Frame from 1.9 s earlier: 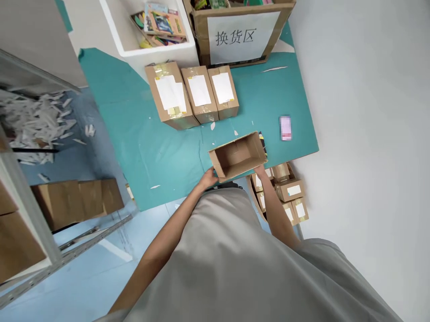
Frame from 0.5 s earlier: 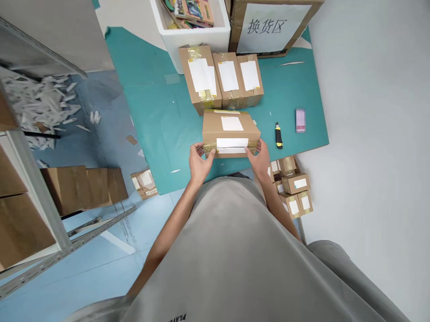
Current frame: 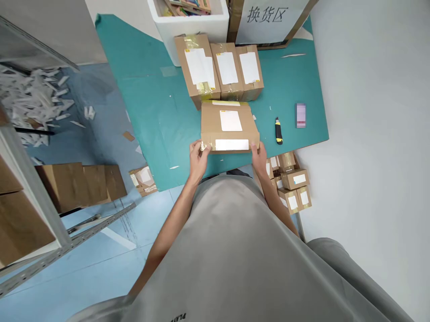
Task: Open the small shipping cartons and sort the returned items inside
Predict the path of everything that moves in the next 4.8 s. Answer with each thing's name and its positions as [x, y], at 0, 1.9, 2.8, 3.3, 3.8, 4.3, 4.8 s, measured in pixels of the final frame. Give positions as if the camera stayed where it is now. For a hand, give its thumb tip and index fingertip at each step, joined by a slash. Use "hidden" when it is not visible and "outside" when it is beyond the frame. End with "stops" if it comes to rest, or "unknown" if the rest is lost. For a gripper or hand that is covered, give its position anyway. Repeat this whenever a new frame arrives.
empty cardboard carton with white labels: [229, 128] [237, 148] [248, 180] [244, 221] [239, 262] [247, 251] [247, 251]
left hand: [209, 144]/[208, 146] [223, 172]/[233, 160] [254, 184]/[249, 178] [258, 246]/[258, 241] [249, 295]/[253, 288] [244, 275]/[246, 267] [264, 251]/[268, 243]

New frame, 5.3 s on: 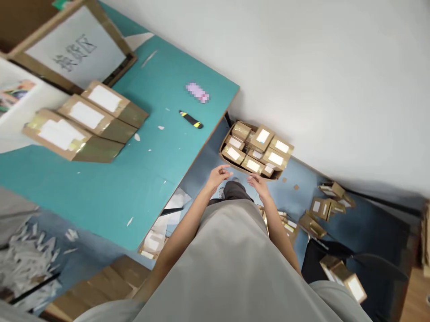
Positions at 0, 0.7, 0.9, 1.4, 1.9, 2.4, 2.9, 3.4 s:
small narrow taped carton: [113, 105] [113, 105] [122, 110] [129, 104] [156, 113] [170, 164] [175, 163] [168, 168]
left hand: [234, 174]/[230, 167] [160, 146]/[157, 149] [148, 151]/[147, 155] [129, 160]/[131, 161] [124, 178]/[125, 175] [145, 184]/[139, 176] [159, 184]/[151, 178] [141, 180]/[147, 184]
right hand: [248, 178]/[249, 175] [149, 126]/[153, 119] [118, 122]/[121, 108] [122, 117]/[126, 104] [152, 131]/[153, 116] [177, 167]/[162, 158] [176, 164]/[175, 156] [159, 157]/[170, 159]

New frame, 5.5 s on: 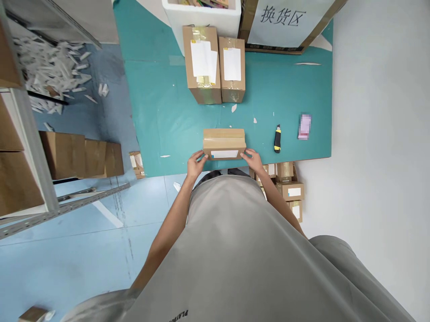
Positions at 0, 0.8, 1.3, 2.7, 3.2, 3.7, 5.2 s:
small narrow taped carton: [224, 144] [223, 145] [222, 146] [229, 144] [235, 141] [248, 141] [245, 142]
left hand: [207, 155]/[206, 152] [206, 161]/[207, 156] [201, 145]/[201, 145] [216, 147]/[213, 146] [219, 142]/[216, 143] [232, 147]/[230, 143] [253, 160]/[250, 148]

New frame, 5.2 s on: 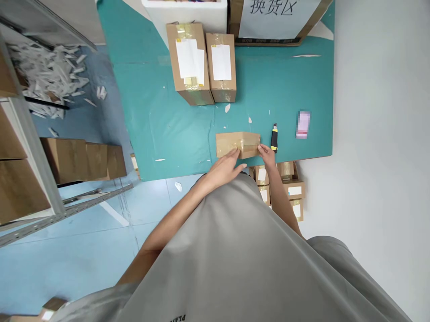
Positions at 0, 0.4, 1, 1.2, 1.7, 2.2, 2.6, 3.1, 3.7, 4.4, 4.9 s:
small narrow taped carton: [238, 145] [217, 144] [194, 145] [204, 144] [216, 138] [217, 141] [215, 151] stops
medium taped carton with white label: [222, 67] [222, 67] [222, 67] [222, 67] [222, 67] [222, 67] [222, 67] [224, 66] [252, 63] stops
larger taped carton with overlapping labels: [189, 63] [189, 63] [189, 63] [189, 63] [189, 63] [189, 63] [189, 63] [193, 64] [223, 62] stops
black and yellow utility knife: [274, 138] [274, 138] [274, 138] [274, 138] [274, 138] [274, 138] [274, 138] [274, 138] [274, 138] [249, 139] [229, 143]
left hand: [245, 165]/[242, 152] [200, 152]/[199, 147] [181, 152]/[182, 152] [189, 152]/[188, 147] [198, 154]/[198, 150] [197, 149]/[195, 146] [194, 139]/[186, 133] [189, 86]/[180, 84] [204, 96]/[196, 93] [205, 144]/[198, 139] [206, 153]/[204, 142]

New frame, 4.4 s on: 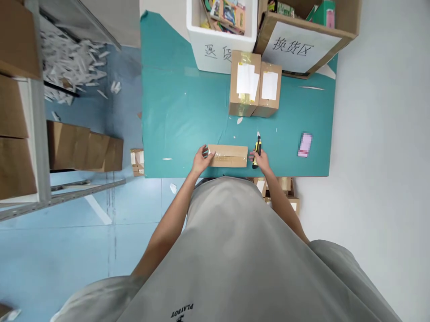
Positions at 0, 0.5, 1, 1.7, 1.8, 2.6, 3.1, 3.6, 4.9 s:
black and yellow utility knife: [257, 151] [241, 152] [217, 158] [213, 158] [213, 157] [260, 157] [250, 158] [252, 149] [216, 164]
left hand: [215, 151]/[208, 145] [215, 158]/[214, 148] [216, 160]/[216, 148] [215, 160]/[216, 148] [215, 160]/[216, 148] [215, 158]/[212, 150] [201, 154]/[198, 147] unknown
right hand: [252, 150]/[252, 150] [240, 153]/[242, 151] [219, 158]/[221, 152] [220, 157]/[220, 152] [220, 157]/[220, 152] [259, 159]/[256, 157] [241, 156]/[244, 161] [247, 150]/[249, 153] [223, 171]/[227, 160]

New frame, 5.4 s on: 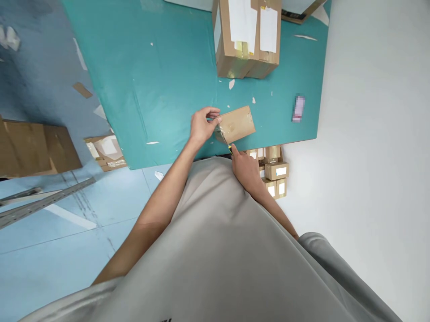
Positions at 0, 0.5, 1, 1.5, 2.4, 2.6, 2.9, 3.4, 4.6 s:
black and yellow utility knife: [228, 145] [231, 145] [255, 120] [258, 122] [255, 128] [256, 127] [254, 126] [256, 135] [254, 133]
left hand: [220, 120]/[220, 112] [222, 126]/[214, 114] [224, 129]/[216, 115] [235, 121]/[231, 107] [248, 127]/[251, 117] [250, 126]/[251, 117] [252, 127]/[252, 117] [252, 128]/[253, 117] [248, 128]/[249, 118]
right hand: [234, 158]/[232, 144] [238, 154]/[233, 144] [252, 126]/[252, 120] [259, 123]/[252, 121] [258, 133]/[256, 123] [258, 132]/[256, 122] [257, 133]/[256, 122] [258, 142]/[259, 130] [257, 140]/[256, 129]

